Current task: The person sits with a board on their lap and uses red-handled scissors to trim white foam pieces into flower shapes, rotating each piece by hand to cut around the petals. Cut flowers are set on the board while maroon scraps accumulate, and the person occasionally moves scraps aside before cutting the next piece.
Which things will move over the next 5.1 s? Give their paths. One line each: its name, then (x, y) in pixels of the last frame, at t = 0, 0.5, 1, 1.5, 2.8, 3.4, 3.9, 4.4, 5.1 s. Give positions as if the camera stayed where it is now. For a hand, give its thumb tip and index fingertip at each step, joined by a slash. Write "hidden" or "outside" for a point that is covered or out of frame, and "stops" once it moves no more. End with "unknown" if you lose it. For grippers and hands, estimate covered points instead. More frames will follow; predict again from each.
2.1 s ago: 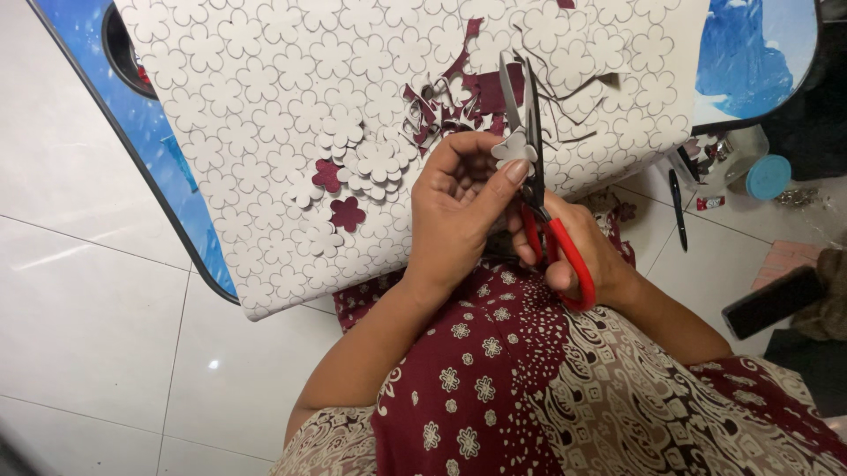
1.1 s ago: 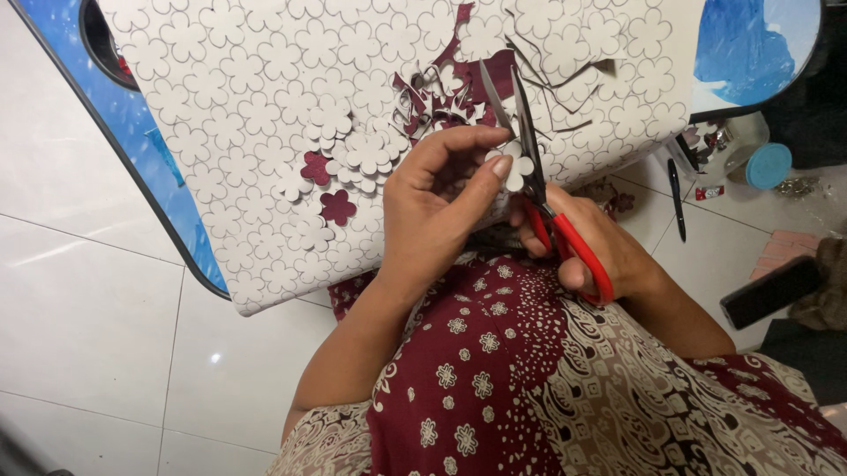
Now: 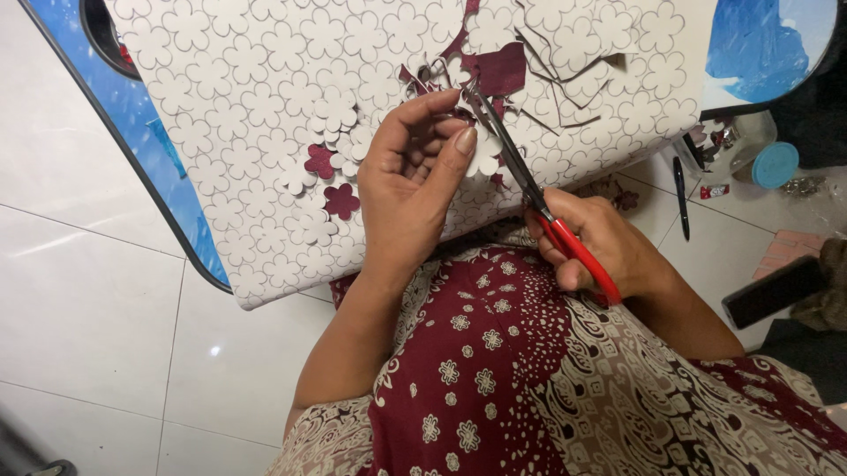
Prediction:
red-handled scissors: (533, 196) (538, 196) (533, 198) (552, 183) (534, 199) (533, 200) (531, 202) (537, 188) (539, 188)
white foam flower piece: (479, 151) (490, 151) (482, 149) (451, 131) (489, 152) (482, 147) (474, 149) (507, 150) (519, 153)
left hand: (468, 136)/(452, 95) (501, 157)/(480, 101) (494, 157)/(446, 78) (453, 125)/(449, 92) (495, 163)/(464, 92) (485, 155)/(441, 79) (471, 148)/(424, 73) (504, 160)/(477, 91) (511, 156)/(487, 104)
right hand: (571, 282)/(547, 242) (563, 283)/(530, 224) (564, 287)/(543, 234) (582, 264)/(525, 210) (548, 286)/(538, 225) (557, 285)/(547, 234) (552, 288)/(551, 239) (575, 265)/(518, 216) (574, 269)/(523, 221)

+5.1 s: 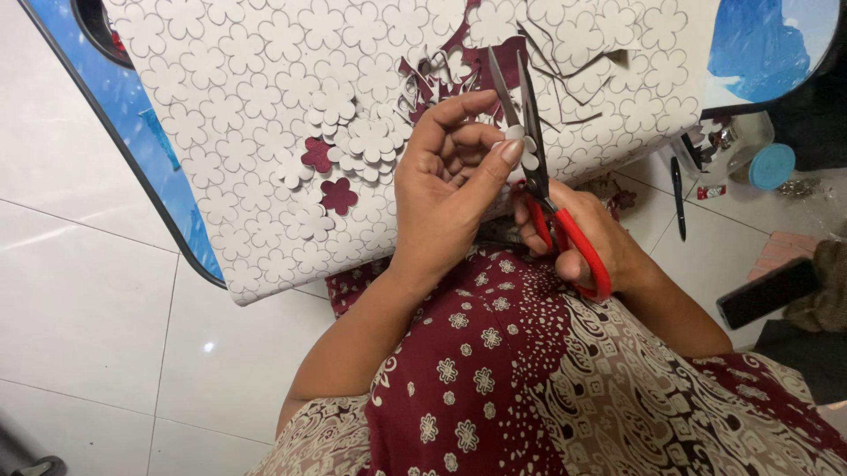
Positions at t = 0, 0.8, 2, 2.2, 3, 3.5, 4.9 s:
red-handled scissors: (540, 185) (540, 188) (540, 189) (540, 189) (537, 191) (534, 188) (585, 163)
white foam flower piece: (520, 149) (517, 157) (509, 162) (510, 164) (504, 164) (500, 163) hidden
left hand: (512, 152)/(489, 99) (507, 153)/(502, 126) (497, 158)/(496, 135) (500, 158)/(498, 130) (498, 156)/(487, 134) (494, 152)/(485, 135) (501, 53)/(506, 39)
right hand: (575, 267)/(522, 219) (565, 273)/(538, 226) (569, 278)/(523, 214) (569, 278)/(521, 210) (561, 279)/(532, 219) (550, 267)/(544, 228) (603, 251)/(539, 174)

